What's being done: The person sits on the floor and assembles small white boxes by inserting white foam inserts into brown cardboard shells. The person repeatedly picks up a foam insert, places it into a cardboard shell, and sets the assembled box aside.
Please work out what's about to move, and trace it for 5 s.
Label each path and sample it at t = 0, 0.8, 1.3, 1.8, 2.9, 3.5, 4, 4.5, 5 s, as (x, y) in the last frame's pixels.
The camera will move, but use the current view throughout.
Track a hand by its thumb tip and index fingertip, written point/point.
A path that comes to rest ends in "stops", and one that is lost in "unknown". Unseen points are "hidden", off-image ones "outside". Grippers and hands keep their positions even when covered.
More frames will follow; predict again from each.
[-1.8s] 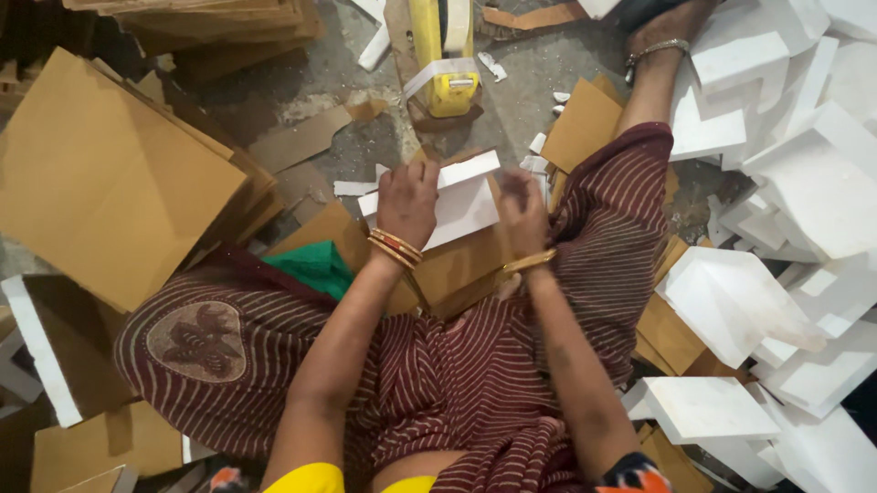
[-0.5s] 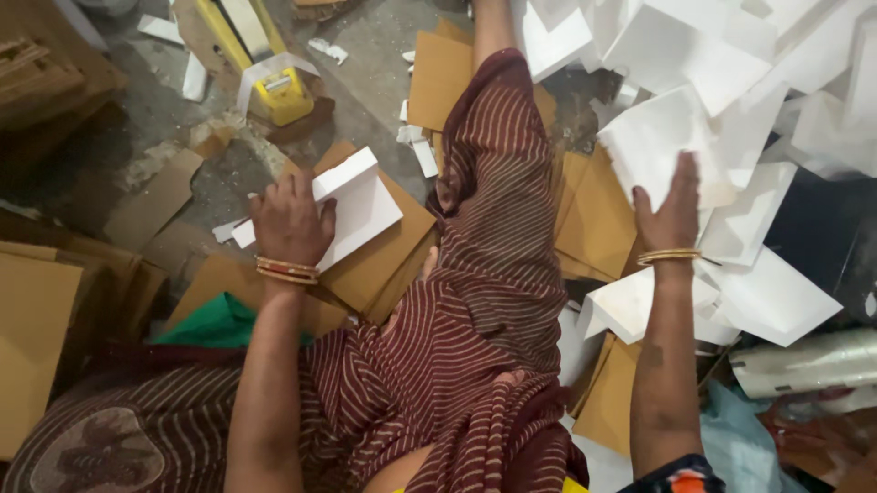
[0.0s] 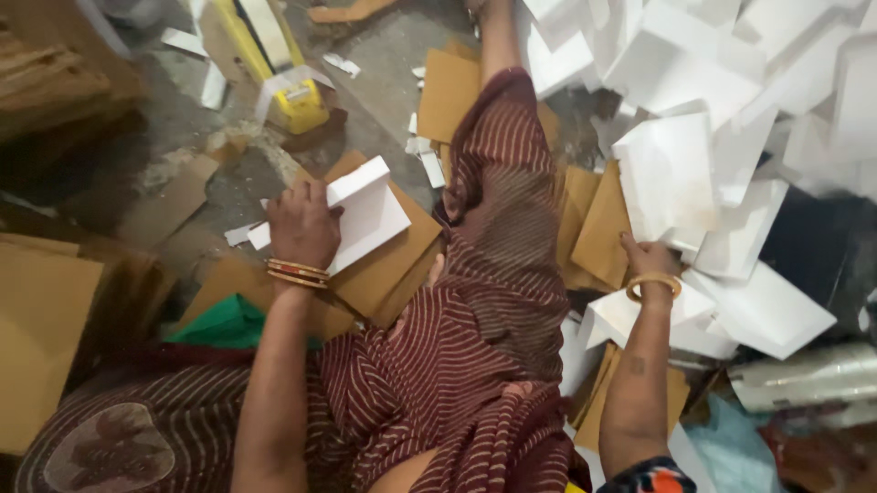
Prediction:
white L-shaped foam insert: (359, 212) (364, 207) (361, 210) (362, 209) (358, 208) (334, 197) (320, 187) (329, 184) (337, 189)
folded brown cardboard liner: (606, 226) (600, 210) (596, 204) (661, 195) (603, 178) (352, 241) (364, 222) (339, 219) (333, 227)
white L-shaped foam insert: (669, 175) (669, 175) (678, 161) (716, 164) (657, 233) stops
left hand: (341, 210)/(324, 192) (342, 204)/(326, 191) (343, 207)/(326, 192) (343, 206)/(326, 192) (327, 203)/(327, 180) (328, 207)/(324, 186) (319, 206)/(303, 188) (318, 199)/(307, 184) (281, 219)/(271, 192)
right hand: (623, 236)/(634, 256) (603, 228)/(655, 227) (617, 206)/(669, 201) (668, 204)/(686, 197) (616, 199)/(614, 172) (370, 272)/(336, 263) (331, 277)/(324, 248) (373, 195)/(382, 135) (381, 193)/(398, 153)

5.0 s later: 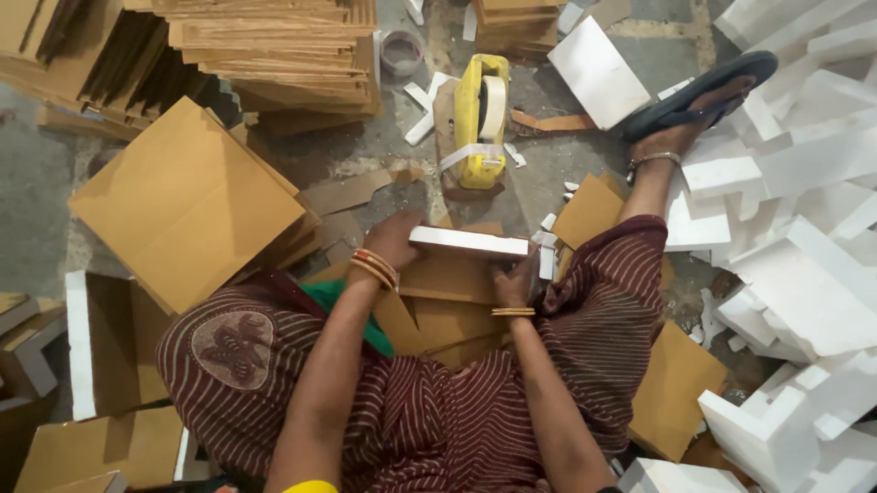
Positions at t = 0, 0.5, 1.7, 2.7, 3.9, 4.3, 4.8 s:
white L-shaped foam insert: (466, 244) (472, 241) (452, 229) (450, 225) (463, 240) (486, 238) (487, 233)
folded brown cardboard liner: (452, 271) (458, 272) (457, 263) (459, 265) (462, 273) (476, 271) (481, 267)
left hand: (417, 245)/(422, 221) (421, 250)/(416, 224) (442, 233)/(443, 221) (446, 236)/(446, 218) (450, 241)/(465, 221) (431, 228)/(443, 216) (443, 234)/(446, 214)
right hand: (493, 263)/(525, 239) (496, 262)/(520, 236) (499, 153)/(494, 157) (489, 243)/(499, 254) (505, 225)/(507, 217) (534, 258)/(526, 231) (495, 170)/(497, 170)

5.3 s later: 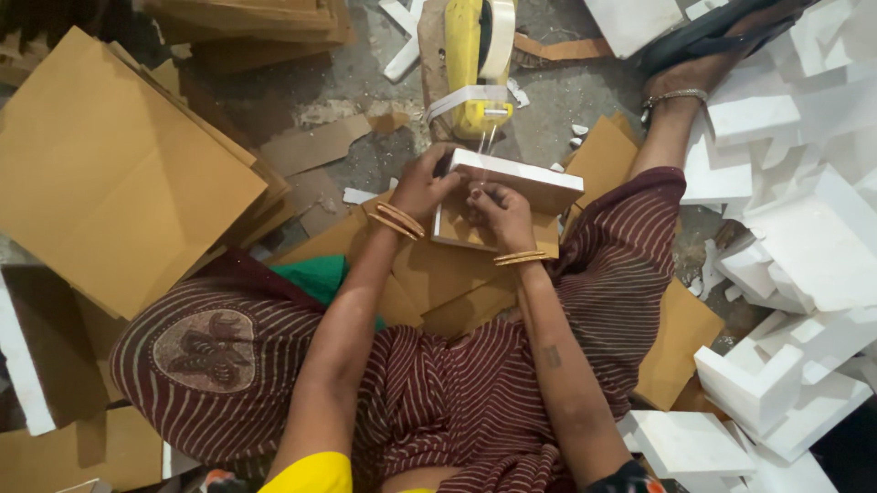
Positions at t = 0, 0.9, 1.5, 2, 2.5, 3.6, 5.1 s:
white L-shaped foam insert: (510, 175) (506, 183) (502, 201) (501, 189) (473, 166) (459, 166) (474, 202)
folded brown cardboard liner: (514, 212) (495, 225) (498, 239) (496, 235) (479, 207) (464, 212) (470, 243)
left hand: (462, 175)/(457, 150) (451, 186)/(452, 155) (446, 207)/(455, 183) (469, 208)/(457, 160) (461, 182)/(470, 153) (456, 174)/(456, 157) (470, 204)/(486, 186)
right hand: (475, 192)/(471, 191) (480, 141)/(475, 140) (494, 190)/(505, 183) (523, 209)/(528, 173) (504, 234)/(509, 220) (495, 192)/(492, 195) (516, 192)/(517, 177)

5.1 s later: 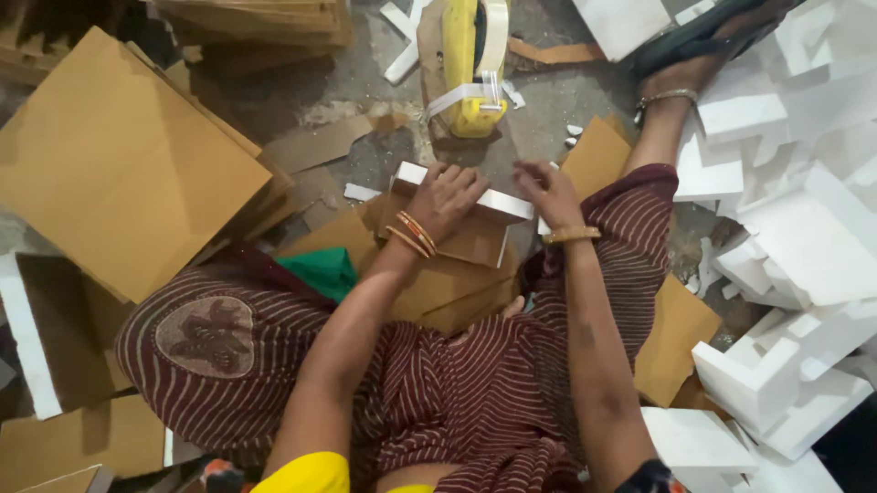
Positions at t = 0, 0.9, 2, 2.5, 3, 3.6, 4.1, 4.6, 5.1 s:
white L-shaped foam insert: (473, 196) (504, 188) (514, 175) (512, 176) (505, 198) (499, 192) (504, 192) (500, 172) (474, 50)
folded brown cardboard liner: (469, 236) (495, 224) (515, 213) (500, 219) (496, 233) (500, 227) (490, 228) (500, 213) (529, 93)
left hand: (468, 197)/(484, 180) (448, 188)/(456, 165) (478, 175)/(459, 154) (463, 188)/(459, 154) (455, 200)/(455, 166) (454, 203)/(449, 177) (479, 205)/(471, 148) (461, 185)/(440, 141) (445, 210)/(435, 193)
right hand: (514, 188)/(515, 174) (499, 117)/(500, 118) (474, 194)/(469, 193) (496, 143)/(496, 141) (480, 168)/(486, 173) (508, 185)/(520, 166) (519, 213)/(514, 179) (556, 204)/(560, 174) (531, 203)/(534, 168)

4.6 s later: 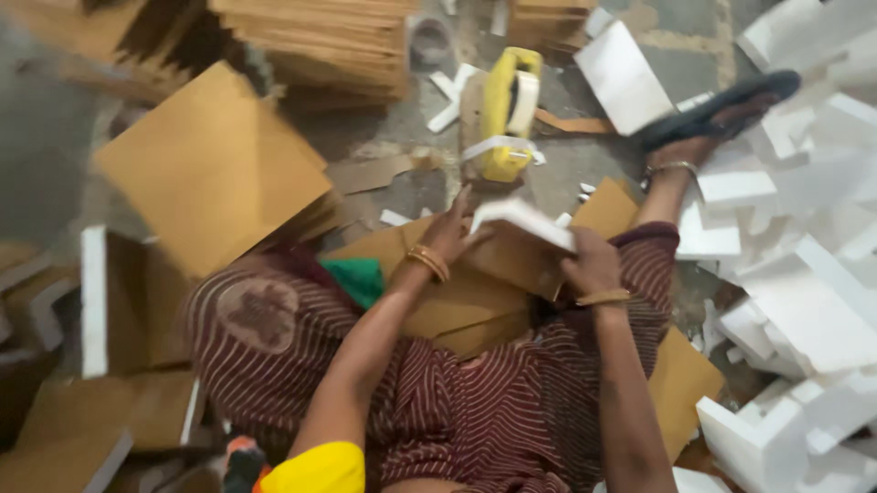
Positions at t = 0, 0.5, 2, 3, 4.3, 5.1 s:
white L-shaped foam insert: (521, 223) (511, 117) hidden hidden hidden hidden
folded brown cardboard liner: (518, 260) (554, 155) hidden hidden hidden hidden
white L-shaped foam insert: (758, 435) (758, 435) hidden (486, 310) (500, 265) (512, 267)
brown cardboard shell sheet: hidden (488, 262) (478, 277) (469, 266) (509, 239) hidden
left hand: (485, 230)/(471, 190) (469, 251)/(460, 235) (440, 253)/(438, 233) (443, 254)/(439, 243) (474, 251)/(476, 217) (489, 260)/(490, 234)
right hand: (570, 258)/(575, 230) (548, 248)/(553, 218) unknown

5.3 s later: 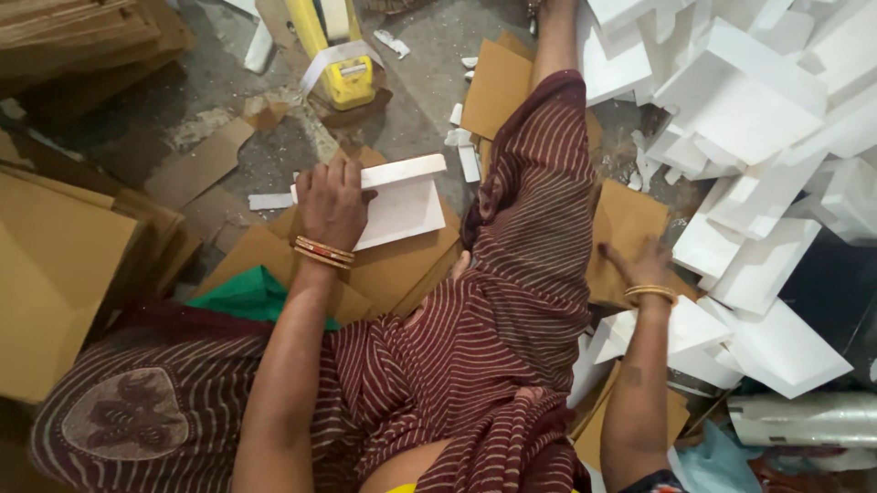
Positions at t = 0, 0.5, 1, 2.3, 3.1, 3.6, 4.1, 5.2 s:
white L-shaped foam insert: (395, 199) (392, 198) (393, 196) (396, 196) (398, 195) (380, 204) (370, 181) (364, 174)
folded brown cardboard liner: (628, 236) (627, 237) (646, 251) (627, 226) (603, 243) (565, 233) (368, 241) (373, 214)
left hand: (373, 195)/(356, 169) (372, 192)/(356, 170) (372, 191)/(357, 167) (376, 191)/(359, 169) (374, 188)/(358, 162) (361, 195)/(351, 167) (367, 194)/(354, 165) (352, 190)/(341, 165)
right hand: (604, 245)/(656, 230) (598, 247)/(644, 226) (658, 256)/(660, 236) (609, 243)/(645, 224) (614, 254)/(616, 236) (546, 229)/(565, 198) (392, 245)/(370, 218) (399, 200)/(411, 136)

